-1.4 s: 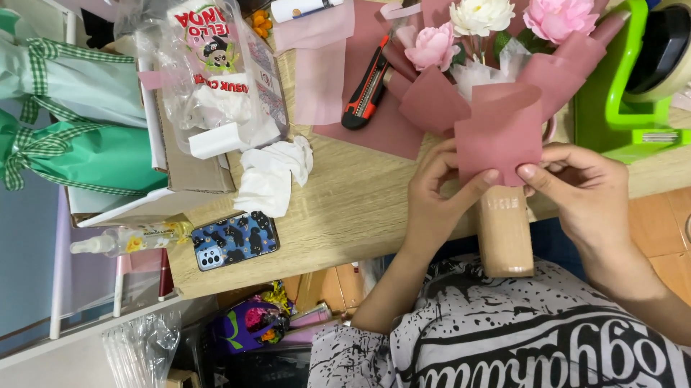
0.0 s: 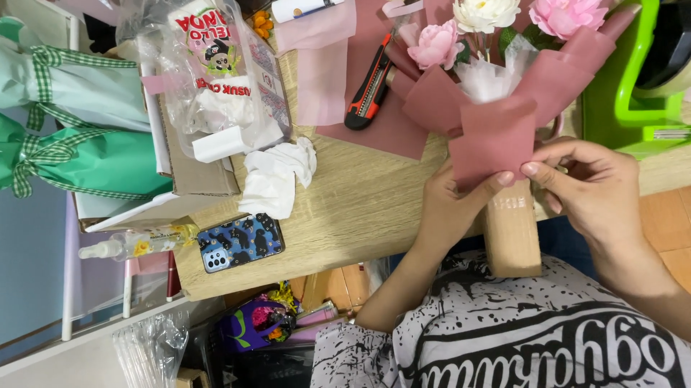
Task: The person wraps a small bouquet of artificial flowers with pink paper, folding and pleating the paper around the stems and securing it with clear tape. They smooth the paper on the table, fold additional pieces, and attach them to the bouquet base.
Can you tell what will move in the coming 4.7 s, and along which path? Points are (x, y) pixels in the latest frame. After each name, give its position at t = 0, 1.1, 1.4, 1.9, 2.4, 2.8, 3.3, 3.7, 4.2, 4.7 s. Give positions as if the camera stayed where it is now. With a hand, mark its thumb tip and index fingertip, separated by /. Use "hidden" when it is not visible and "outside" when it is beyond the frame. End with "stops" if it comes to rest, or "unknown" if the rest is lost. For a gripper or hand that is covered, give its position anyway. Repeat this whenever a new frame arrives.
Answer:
small dusty pink paper sheet: (493, 143) (490, 142) (497, 136) (507, 143) (496, 133) (493, 139) (508, 135) (506, 134) (514, 137) (497, 137)
left hand: (507, 178)/(497, 175) (506, 172)/(458, 131) (508, 170)/(500, 163) (517, 173)/(506, 163) (504, 168)/(486, 154) (507, 172)/(489, 158) (504, 175)/(498, 157) (508, 175)/(501, 157) (501, 173)/(492, 165) (503, 174)/(499, 167)
right hand: (525, 167)/(530, 160) (520, 170)/(527, 161) (526, 164)/(531, 162) (533, 164)/(542, 163) (525, 168)/(531, 162) (516, 181)/(522, 171) (526, 175)/(530, 163) (524, 169)/(529, 166) (521, 173)/(531, 173) (517, 170)/(525, 166)

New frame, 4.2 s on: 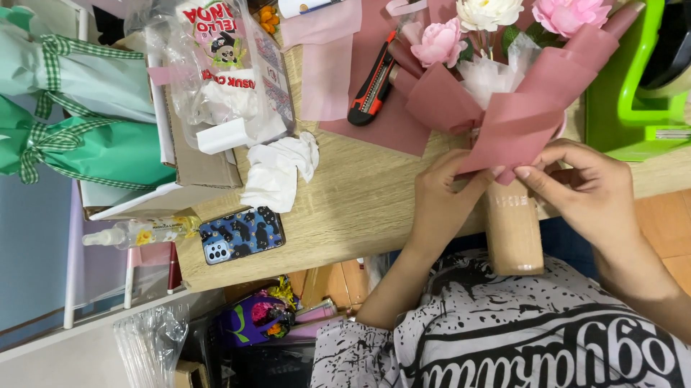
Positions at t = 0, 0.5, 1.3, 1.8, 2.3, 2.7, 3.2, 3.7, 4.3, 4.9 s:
small dusty pink paper sheet: (513, 135) (497, 135) (491, 169) (499, 162) (500, 157) (500, 154) (488, 142) (493, 142) (503, 134) (524, 126)
left hand: (499, 169)/(491, 161) (502, 171)/(497, 164) (446, 162)/(461, 154) (438, 179)/(460, 148) (461, 166)/(463, 153) (488, 183)/(476, 172) (487, 183)/(460, 198) (500, 178)/(487, 170) (498, 176)/(500, 159) (509, 163)/(503, 157)
right hand: (519, 170)/(529, 171) (516, 168)/(523, 164) (513, 183)/(492, 172) (553, 172)/(502, 162) (534, 176)/(504, 162) (506, 196)/(490, 182) (589, 84)/(597, 81) (517, 176)/(522, 163) (531, 171)/(532, 162) (526, 163)/(537, 157)

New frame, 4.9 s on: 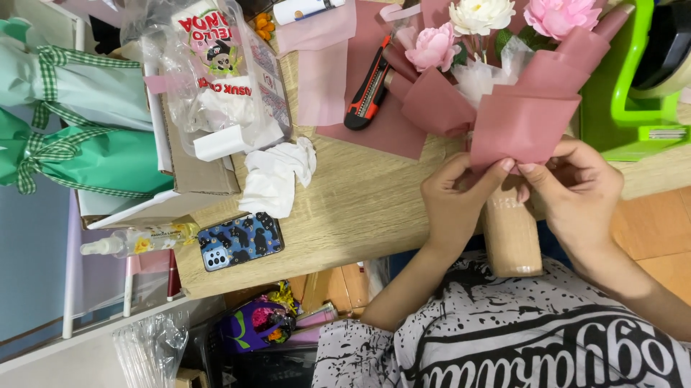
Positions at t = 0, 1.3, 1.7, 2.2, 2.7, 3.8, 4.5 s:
small dusty pink paper sheet: (519, 128) (511, 128) (500, 132) (495, 142) (480, 154) (457, 158) (468, 120)
left hand: (505, 165)/(499, 160) (501, 176)/(500, 157) (499, 174)/(489, 168) (494, 178)/(486, 169) (493, 205)/(479, 175) (454, 188)/(445, 168) (500, 181)/(482, 180)
right hand: (522, 165)/(533, 159) (521, 162)/(525, 150) (512, 164)/(522, 155) (503, 168)/(508, 158) (496, 180)/(501, 172) (489, 189)/(492, 179) (503, 128)/(511, 124)

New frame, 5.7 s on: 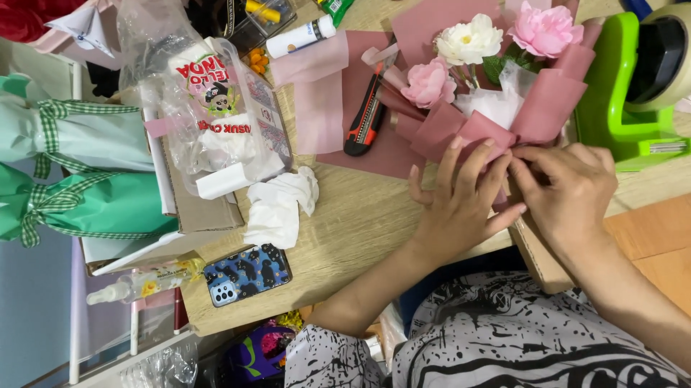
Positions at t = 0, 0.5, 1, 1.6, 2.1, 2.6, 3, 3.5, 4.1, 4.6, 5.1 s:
small dusty pink paper sheet: (483, 138) (478, 142) (475, 139) (478, 138) (481, 136) (478, 137) (479, 136) (474, 137) (506, 155) (525, 138) (507, 160)
left hand: (527, 206)/(501, 156) (466, 164)/(448, 134) (455, 144)/(449, 113) (490, 175)/(480, 176) (481, 166)/(490, 167) (496, 173)/(473, 181) (489, 162)/(476, 172) (470, 153)/(457, 167) (482, 164)/(467, 168) (513, 203)/(475, 162) (511, 205)/(500, 177)
right hand: (509, 154)/(518, 151) (497, 166)/(507, 159) (491, 171)/(506, 157) (496, 162)/(508, 156) (493, 161)/(507, 161) (500, 155)/(506, 160) (497, 158)/(506, 161) (497, 158)/(505, 161) (533, 184)/(534, 135) (558, 168)/(570, 148) (535, 198)/(532, 179)

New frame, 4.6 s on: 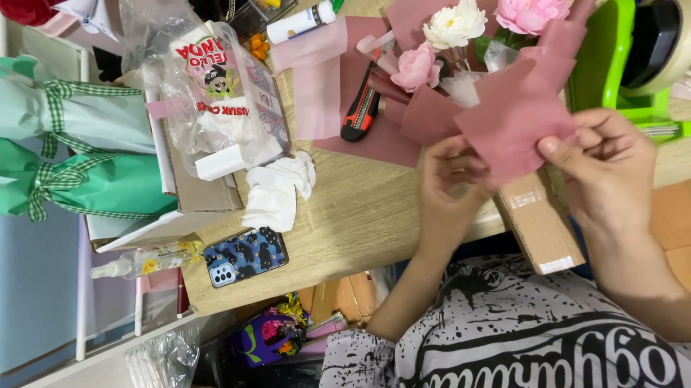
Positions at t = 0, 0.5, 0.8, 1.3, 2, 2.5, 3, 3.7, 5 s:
small dusty pink paper sheet: (516, 121) (498, 142) (483, 138) (492, 147) (490, 150) (484, 171) (451, 137) (393, 202) (405, 197)
left hand: (500, 183)/(466, 144) (499, 186)/(490, 159) (490, 180)/(484, 156) (498, 189)/(491, 182) (471, 188)/(468, 176) (452, 190)/(444, 167) (435, 177)/(420, 134) (394, 225)/(364, 195) (448, 268)/(408, 187)
right hand: (547, 150)/(560, 130) (524, 181)/(523, 161) (526, 171)/(523, 164) (530, 178)/(521, 172) (524, 184)/(538, 101) (502, 191)/(478, 188) (537, 158)/(573, 92) (410, 280)/(390, 215) (401, 235)/(401, 198)

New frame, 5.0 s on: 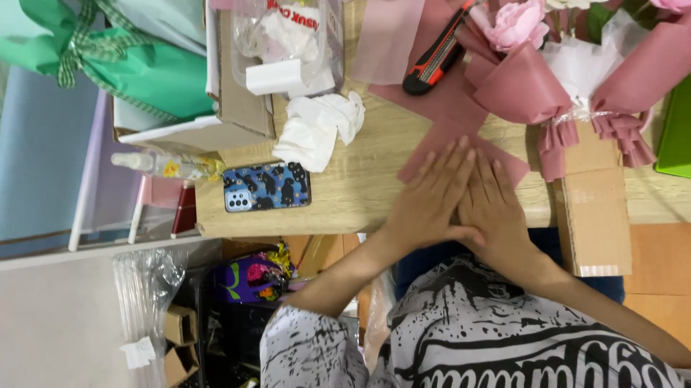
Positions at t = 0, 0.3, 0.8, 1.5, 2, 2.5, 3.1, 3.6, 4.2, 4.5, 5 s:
small dusty pink paper sheet: (462, 164) (464, 167) (450, 166) (441, 162) (443, 154) (429, 152) (444, 160) (447, 149) (443, 163) stops
left hand: (488, 247)/(475, 152) (490, 226)/(472, 147) (461, 206)/(434, 146) (430, 182)/(399, 137) (413, 176)/(402, 143) (403, 170)/(380, 140) (450, 207)/(445, 170) (443, 193)/(440, 160) (476, 212)/(450, 161) (463, 204)/(446, 156) (443, 190)/(419, 147)
right hand: (441, 204)/(457, 164) (449, 226)/(461, 174) (447, 207)/(438, 164) (469, 188)/(465, 144) (406, 199)/(423, 133) (437, 234)/(455, 162) (450, 226)/(471, 168) (446, 218)/(475, 164) (471, 204)/(476, 174) (467, 220)/(476, 179) (432, 234)/(449, 158)

